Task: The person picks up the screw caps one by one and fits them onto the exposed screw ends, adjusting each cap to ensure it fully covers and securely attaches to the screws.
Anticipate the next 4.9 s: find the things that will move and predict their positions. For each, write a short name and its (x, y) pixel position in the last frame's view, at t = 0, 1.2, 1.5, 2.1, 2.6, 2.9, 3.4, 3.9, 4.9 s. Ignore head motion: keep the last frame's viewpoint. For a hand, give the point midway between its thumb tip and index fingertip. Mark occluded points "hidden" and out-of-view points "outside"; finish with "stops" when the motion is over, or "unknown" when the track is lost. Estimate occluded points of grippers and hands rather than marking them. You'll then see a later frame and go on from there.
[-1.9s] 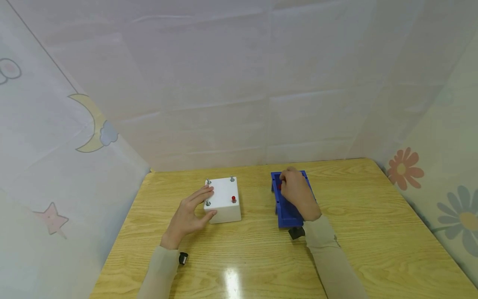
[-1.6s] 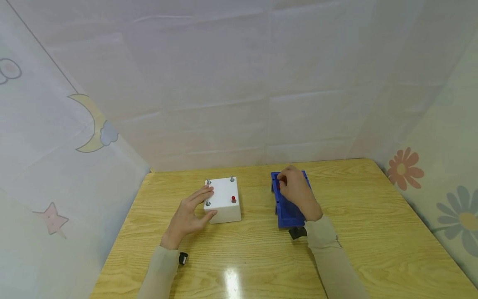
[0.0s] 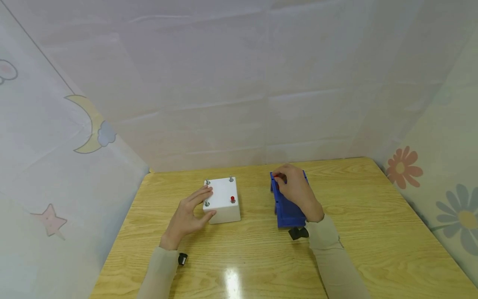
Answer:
small red screw cap: (276, 176) (262, 182) (260, 181) (252, 184) (246, 184) (240, 185) (232, 188) (227, 189) (222, 191)
right hand: (279, 178) (266, 183) (263, 184) (255, 185) (249, 185) (244, 186) (236, 188) (231, 191) (226, 192)

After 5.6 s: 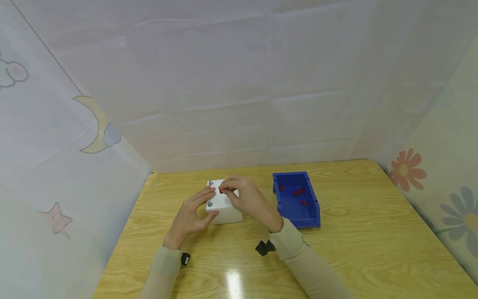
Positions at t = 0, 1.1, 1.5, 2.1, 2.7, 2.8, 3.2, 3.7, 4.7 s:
small red screw cap: (222, 192) (213, 195) (212, 196) (211, 198) (210, 200) stops
right hand: (225, 192) (217, 194) (215, 195) (214, 196) (212, 198) stops

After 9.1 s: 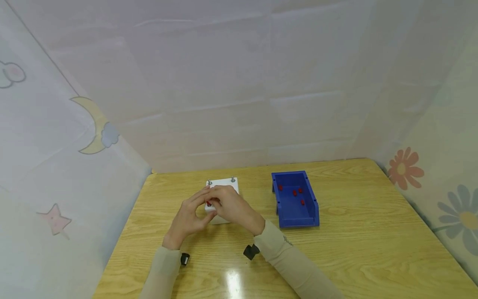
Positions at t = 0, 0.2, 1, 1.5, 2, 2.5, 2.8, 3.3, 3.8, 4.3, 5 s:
right hand: (209, 201) (210, 200) (214, 198) (218, 196) (226, 192) (233, 189) (238, 187) (247, 187) (256, 185) (262, 182) (271, 180)

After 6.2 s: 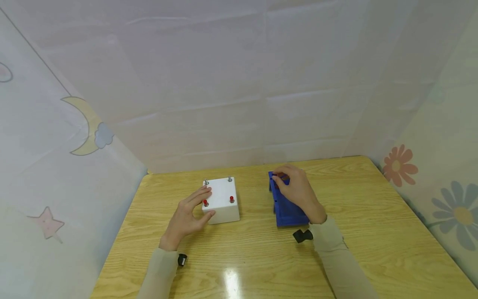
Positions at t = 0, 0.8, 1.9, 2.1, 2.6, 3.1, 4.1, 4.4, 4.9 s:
right hand: (278, 176) (281, 178) (284, 183) (284, 183) (286, 184) (287, 185) (288, 186) (289, 188) (289, 191)

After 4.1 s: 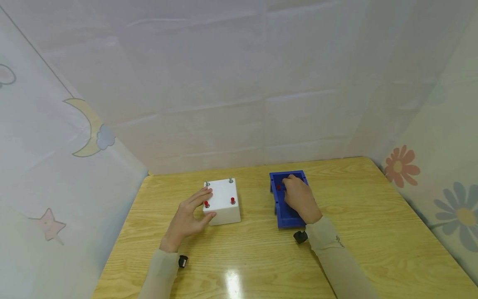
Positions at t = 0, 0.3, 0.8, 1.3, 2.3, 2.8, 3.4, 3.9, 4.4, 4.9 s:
right hand: (289, 187) (290, 189) (289, 191) (291, 194) (290, 189) (288, 188) (287, 186) (284, 184) (282, 181) (277, 178)

